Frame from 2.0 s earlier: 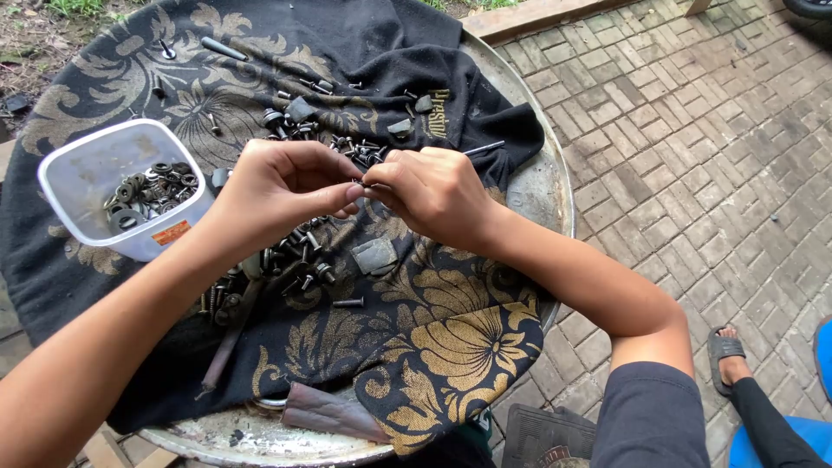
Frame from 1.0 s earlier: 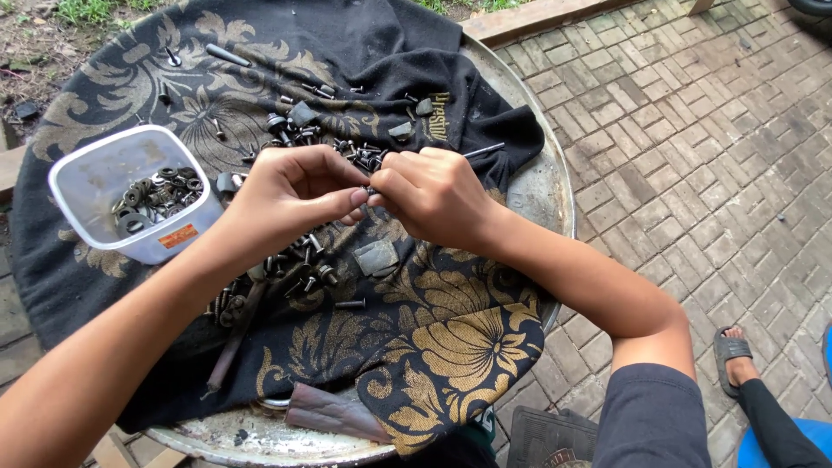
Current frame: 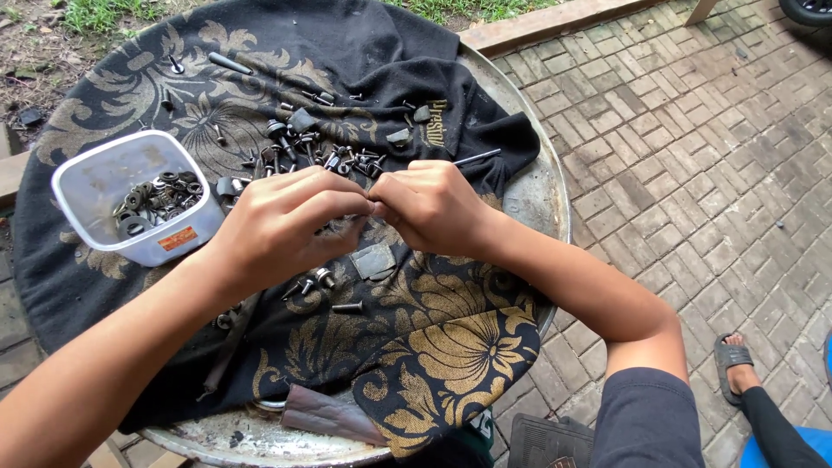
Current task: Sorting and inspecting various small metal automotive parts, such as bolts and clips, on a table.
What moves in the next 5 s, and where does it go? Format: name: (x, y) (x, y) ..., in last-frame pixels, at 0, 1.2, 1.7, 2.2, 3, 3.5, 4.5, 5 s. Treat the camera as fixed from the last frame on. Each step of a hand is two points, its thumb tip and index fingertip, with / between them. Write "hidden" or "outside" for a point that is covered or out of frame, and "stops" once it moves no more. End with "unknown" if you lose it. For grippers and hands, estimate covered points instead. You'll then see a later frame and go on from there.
round-head silver screw: (373, 208) (367, 198) (366, 254) (365, 255) hidden hidden hidden hidden
left hand: (360, 210)/(371, 208) (347, 209)/(348, 209) (363, 261)/(359, 191) (360, 262)/(359, 186) (351, 218)/(338, 203) (353, 191)/(350, 187) (354, 258)/(360, 194) (362, 265)/(365, 186)
right hand: (371, 210)/(380, 208) (370, 197)/(372, 190) (375, 255)/(384, 245) (372, 253)/(388, 245) (374, 256)/(389, 249) (381, 214)/(399, 203) (370, 249)/(375, 242) (366, 259)/(379, 254)

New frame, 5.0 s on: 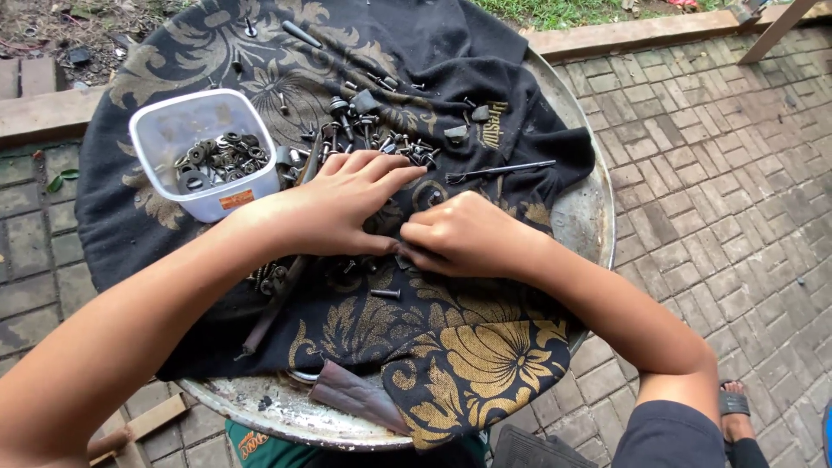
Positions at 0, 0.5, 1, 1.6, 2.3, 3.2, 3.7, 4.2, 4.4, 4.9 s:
round-head silver screw: hidden hidden hidden (432, 191) (431, 210) (437, 209) (440, 205) (440, 204) (438, 204) (436, 196)
left hand: (402, 253)/(417, 174) (399, 250)/(418, 189) (396, 247)/(418, 188) (413, 199)/(414, 189) (427, 216)/(425, 217) (420, 207)/(435, 219) (421, 204)/(431, 219) (423, 204)/(430, 220) (422, 203)/(427, 219) (422, 197)/(429, 214)
right hand: (409, 248)/(421, 245) (420, 245)/(422, 240) (411, 261)/(413, 258) (436, 175)/(438, 197) (432, 189)/(436, 220) (434, 186)/(446, 222) (436, 185)/(445, 220) (433, 185)/(440, 218) (432, 184)/(439, 217) (433, 178)/(451, 221)

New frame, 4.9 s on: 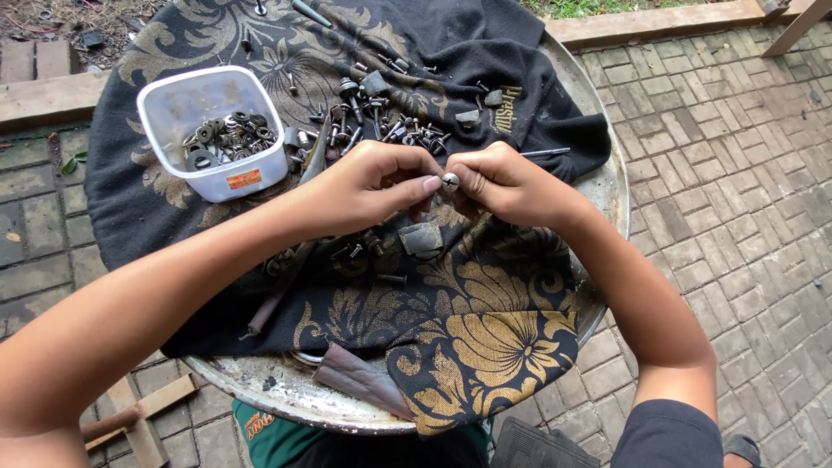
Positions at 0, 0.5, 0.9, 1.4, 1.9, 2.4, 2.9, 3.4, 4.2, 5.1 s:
round-head silver screw: (450, 181) (448, 180) (446, 193) (428, 227) (421, 239) (422, 236) hidden hidden hidden hidden
left hand: (436, 182)/(442, 199) (434, 184)/(443, 196) (444, 188)/(436, 202) (417, 210)/(412, 176) (408, 239)/(425, 152) (412, 231)/(422, 152) (404, 227)/(422, 137) (405, 227)/(412, 132) (405, 227)/(427, 132) (405, 227)/(433, 133)
right hand: (448, 162)/(464, 207) (446, 166)/(465, 210) (443, 173)/(458, 208) (424, 226)/(431, 220) (425, 238)/(424, 227) (427, 240)/(431, 226) (424, 240)/(438, 231) (424, 237)/(438, 232) (423, 233)/(440, 227) (419, 245)/(436, 235)

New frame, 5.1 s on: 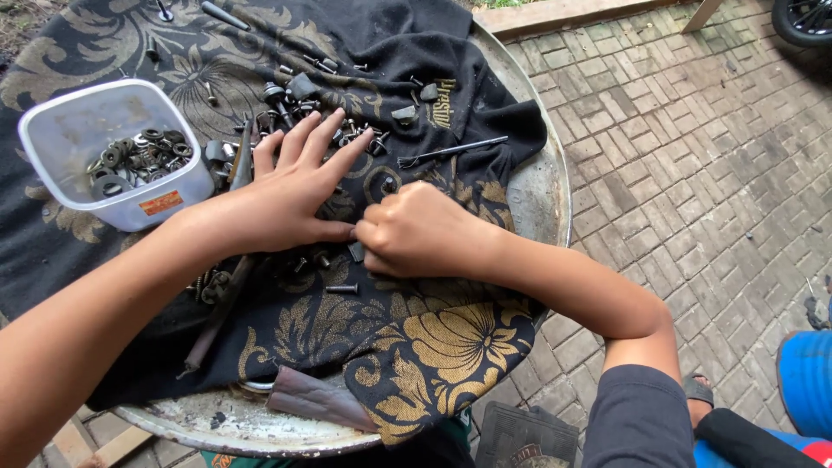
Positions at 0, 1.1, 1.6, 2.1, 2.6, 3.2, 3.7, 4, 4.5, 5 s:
left hand: (352, 234)/(369, 134) (349, 233)/(364, 144) (347, 230)/(362, 154) (352, 234)/(363, 159) (351, 240)/(364, 159) (351, 236)/(365, 161) (342, 237)/(358, 154) (342, 239)/(354, 151) (344, 237)/(351, 139) (347, 240)/(352, 140)
right hand: (368, 250)/(384, 238) (366, 250)/(379, 242) (350, 260)/(368, 250) (364, 249)/(380, 240) (362, 237)/(382, 234) (364, 236)/(383, 231) stops

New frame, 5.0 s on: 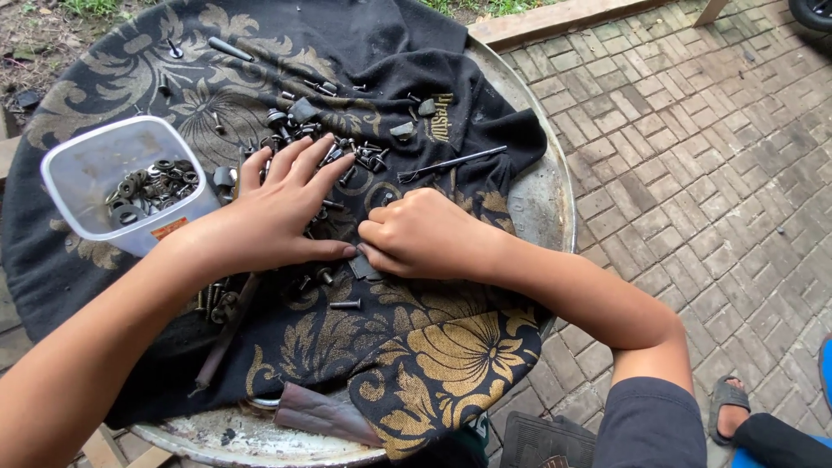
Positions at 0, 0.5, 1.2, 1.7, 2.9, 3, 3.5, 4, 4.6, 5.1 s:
left hand: (350, 254)/(351, 157) (352, 255)/(351, 158) (351, 254)/(350, 158) (348, 253)/(349, 158) (349, 255)/(351, 164) (347, 253)/(354, 167) (351, 254)/(351, 164) (355, 255)/(351, 159) (379, 221)/(368, 219) (369, 200)/(362, 208)
right hand: (363, 250)/(386, 241) (361, 252)/(383, 239) (367, 257)/(381, 243) (359, 247)/(380, 242) (360, 263)/(390, 251) (353, 267)/(385, 249) (363, 250)/(390, 246) (369, 226)/(397, 225) (386, 188)/(384, 210) (390, 186)/(382, 204)

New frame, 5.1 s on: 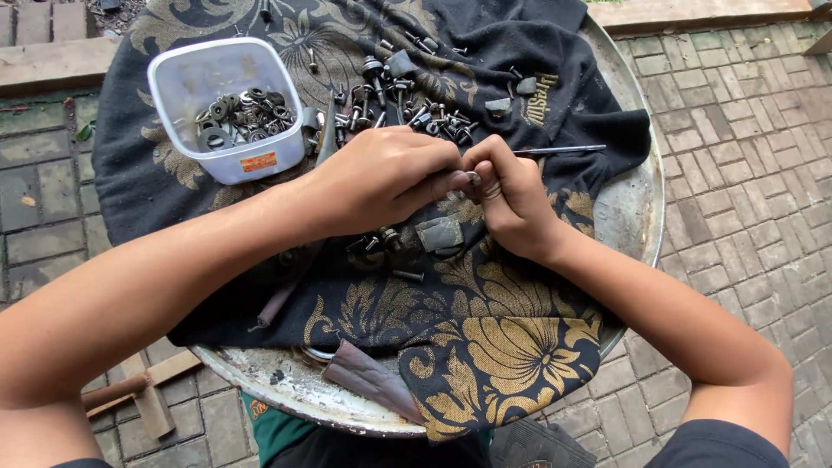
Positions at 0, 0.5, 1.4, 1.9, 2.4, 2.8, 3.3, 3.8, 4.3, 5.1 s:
round-head silver screw: (472, 178) (467, 181) (409, 197) (414, 217) stops
small dark screw: hidden hidden hidden (501, 183) (501, 183) (501, 183) (501, 183) (501, 183) (480, 183) (441, 231)
left hand: (462, 175)/(449, 181) (454, 182)/(452, 184) (343, 77)/outside (377, 159)/(389, 152) (396, 144)/(398, 152) (409, 153)/(405, 149) (382, 143)/(389, 149) (416, 167)/(417, 162) (427, 205)/(431, 195) (408, 190)/(408, 184)
right hand: (485, 165)/(467, 181) (478, 167)/(462, 183) (410, 199)/(436, 197) (465, 98)/(449, 88) (436, 129)/(439, 119) (449, 142)/(466, 143) (421, 184)/(424, 174) (490, 185)/(508, 172) (485, 194)/(476, 175) (450, 239)/(437, 229)

